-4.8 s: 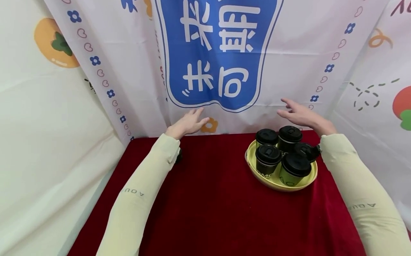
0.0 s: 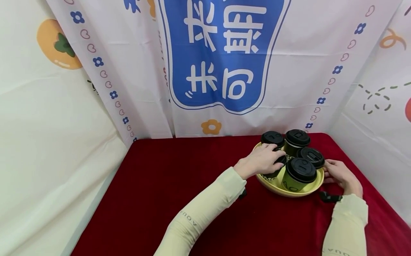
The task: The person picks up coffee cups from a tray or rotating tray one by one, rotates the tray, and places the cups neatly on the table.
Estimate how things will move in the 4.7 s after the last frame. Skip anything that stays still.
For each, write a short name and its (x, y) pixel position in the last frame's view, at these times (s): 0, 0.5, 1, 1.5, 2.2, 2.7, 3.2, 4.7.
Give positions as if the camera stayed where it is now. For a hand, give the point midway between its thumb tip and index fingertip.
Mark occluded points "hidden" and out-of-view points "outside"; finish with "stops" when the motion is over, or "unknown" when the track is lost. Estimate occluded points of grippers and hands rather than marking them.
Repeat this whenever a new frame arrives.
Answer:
black lidded coffee cup: (273, 166) (272, 165) (269, 163) (265, 159) (249, 153) (220, 152) (197, 150) (150, 154)
left hand: (278, 159) (276, 158) (270, 156) (265, 151) (245, 143) (218, 142) (195, 140) (147, 142)

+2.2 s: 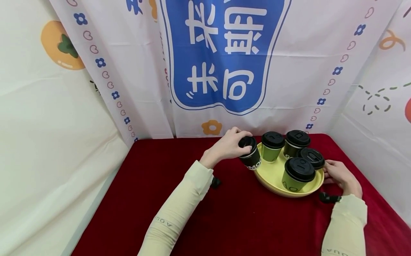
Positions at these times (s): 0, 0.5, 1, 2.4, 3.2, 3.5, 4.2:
black lidded coffee cup: (250, 153) (220, 152) (198, 150) (151, 153) (143, 157) stops
left hand: (245, 143) (218, 142) (196, 140) (148, 141) (140, 145) (140, 144) (157, 135)

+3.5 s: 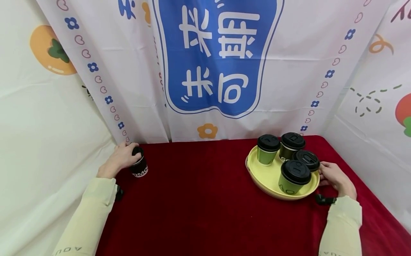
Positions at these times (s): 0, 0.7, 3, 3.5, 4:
left hand: (134, 149) (152, 140) (233, 152) (240, 155) (243, 158)

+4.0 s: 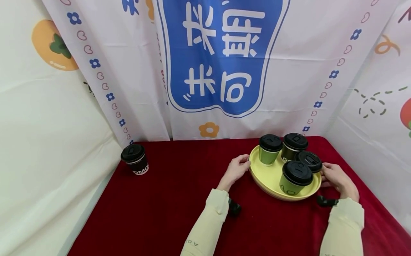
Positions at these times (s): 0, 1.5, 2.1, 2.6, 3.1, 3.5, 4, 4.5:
green lidded coffee cup: (295, 178) (295, 178) (295, 178) (295, 178) (290, 178) (287, 177) stops
tan lidded coffee cup: (309, 163) (309, 163) (309, 163) (309, 163) (309, 169) stops
right hand: (308, 167) (314, 162) (309, 161) (309, 164) (313, 170) (312, 166) (307, 160) (307, 162)

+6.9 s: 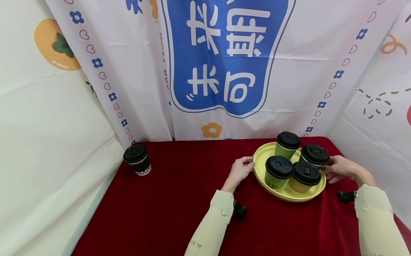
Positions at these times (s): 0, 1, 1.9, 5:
left hand: (249, 160) (249, 161) (249, 161) (260, 150)
right hand: (315, 170) (311, 160) (317, 171) (315, 168)

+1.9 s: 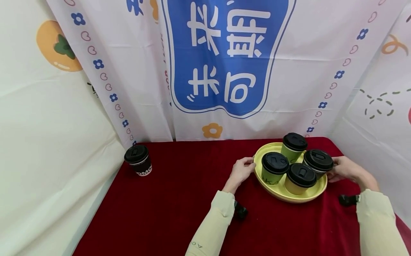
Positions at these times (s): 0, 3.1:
left hand: (250, 161) (261, 151)

